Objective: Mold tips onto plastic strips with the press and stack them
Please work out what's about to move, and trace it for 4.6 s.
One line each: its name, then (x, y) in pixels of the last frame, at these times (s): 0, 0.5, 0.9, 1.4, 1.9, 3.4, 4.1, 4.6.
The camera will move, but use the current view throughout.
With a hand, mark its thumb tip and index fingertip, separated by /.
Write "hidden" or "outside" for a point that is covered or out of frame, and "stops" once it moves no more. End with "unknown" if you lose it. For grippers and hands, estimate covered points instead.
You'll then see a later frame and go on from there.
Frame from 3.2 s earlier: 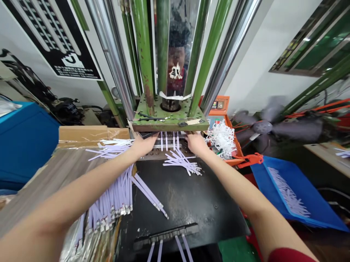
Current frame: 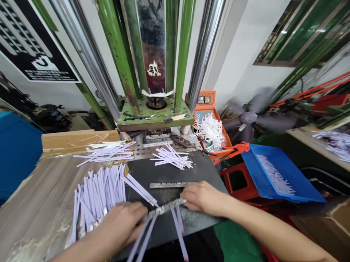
slotted metal jig bar: (164, 209) (159, 158) (157, 135) (158, 136) (158, 133) hidden hidden hidden
slotted metal jig bar: (171, 185) (171, 185) (171, 185) (171, 185) (171, 185) (191, 220) (170, 249) (170, 249)
bunch of lilac strips: (161, 233) (159, 166) (158, 139) (158, 145) (161, 143) stops
bunch of lilac strips: (141, 190) (141, 190) (141, 190) (141, 190) (141, 190) (140, 190) (152, 189) (167, 188)

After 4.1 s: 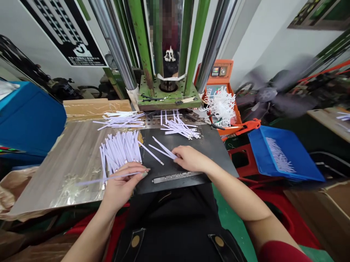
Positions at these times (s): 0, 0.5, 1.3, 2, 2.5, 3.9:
slotted metal jig bar: (176, 176) (176, 176) (176, 176) (176, 176) (176, 176) (183, 173)
bunch of lilac strips: (163, 150) (176, 150) (181, 149) (184, 153) (186, 158) (184, 198)
left hand: (145, 172)/(146, 172) (171, 176)/(171, 177) (178, 167)/(180, 159) (170, 163)/(176, 158) (175, 162)/(176, 165) (174, 178)/(179, 173)
right hand: (176, 159)/(174, 160) (191, 158)/(190, 162) (182, 168)/(182, 168) (189, 164)/(190, 164) (188, 170)/(187, 171) (187, 177)/(183, 173)

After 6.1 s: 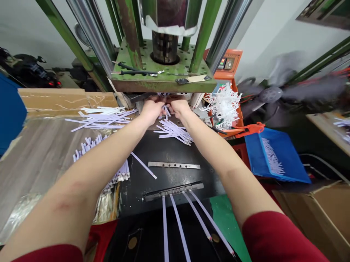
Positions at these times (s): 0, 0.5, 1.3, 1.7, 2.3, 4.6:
slotted metal jig bar: (173, 191) (173, 191) (173, 191) (173, 191) (173, 191) (165, 102)
bunch of lilac strips: (166, 110) (159, 101) (168, 135) (173, 134) (177, 139) (173, 146)
bunch of lilac strips: (187, 222) (187, 222) (187, 222) (187, 222) (187, 222) (166, 112)
white plastic runner scrap: hidden hidden (223, 127) (241, 93) hidden hidden
left hand: (164, 99)/(165, 99) (161, 107)/(161, 107) (166, 141)/(160, 148) (173, 146)/(166, 151) (175, 147)/(170, 150) (152, 109)/(161, 94)

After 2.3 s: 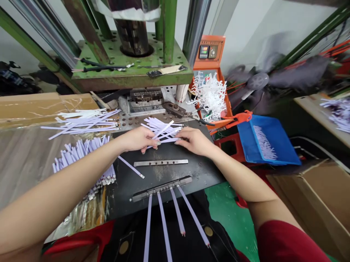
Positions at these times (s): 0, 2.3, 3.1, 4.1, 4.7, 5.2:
slotted metal jig bar: (161, 188) (148, 99) stops
bunch of lilac strips: (163, 136) (160, 144) stops
bunch of lilac strips: (171, 218) (151, 110) stops
left hand: (160, 145)/(157, 148) (135, 108)/(143, 91) (103, 120)/(112, 109) unknown
right hand: (178, 140)/(175, 139) (160, 95)/(153, 91) (184, 139)/(174, 127) (203, 178)/(201, 166) (211, 178)/(205, 164) (209, 179)/(206, 165)

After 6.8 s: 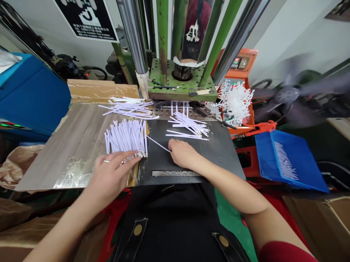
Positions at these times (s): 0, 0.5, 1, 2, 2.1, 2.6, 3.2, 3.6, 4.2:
slotted metal jig bar: (176, 173) (176, 173) (176, 173) (176, 173) (176, 173) (185, 173) (177, 173) (178, 173) (185, 171)
single lilac strip: (159, 144) (216, 161) (198, 204) (192, 200) stops
single lilac strip: hidden hidden hidden (142, 187) (154, 185) (174, 212) (174, 190) stops
single lilac strip: hidden hidden hidden (222, 163) (216, 173) (203, 210) (202, 197) stops
single lilac strip: hidden hidden (165, 153) (165, 153) (165, 153) (165, 153) (163, 155) (148, 169) (145, 180)
left hand: (131, 167)/(142, 160) (156, 155)/(164, 155) (144, 170)/(146, 160) (168, 172)/(170, 173) (171, 174)/(174, 175) (172, 175)/(177, 179) (162, 174)/(168, 173) (167, 165)/(172, 162) (164, 175)/(163, 175)
right hand: (174, 153)/(169, 149) (193, 165)/(193, 168) (190, 173)/(185, 178) (197, 167)/(197, 170) (196, 170)/(195, 174) (195, 179)/(190, 182) (179, 159)/(179, 161) (183, 163)/(180, 163) (199, 172)/(195, 170)

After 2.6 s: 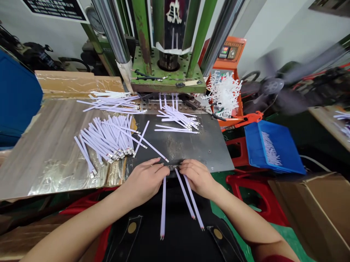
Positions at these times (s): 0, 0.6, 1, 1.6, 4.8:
slotted metal jig bar: hidden hidden hidden (170, 79) (178, 112)
single lilac strip: (164, 207) (164, 185) stops
single lilac strip: (194, 202) (193, 190) stops
single lilac strip: (154, 148) (151, 151) (133, 167) (131, 179) (157, 181)
left hand: (161, 170)/(166, 174) (150, 170)/(157, 169) (156, 161)/(161, 158) (153, 171)/(152, 172) (157, 114)/(161, 115)
right hand: (185, 172)/(179, 176) (169, 154)/(169, 156) (172, 158)/(169, 158) (189, 166)/(186, 164) (195, 117)/(192, 115)

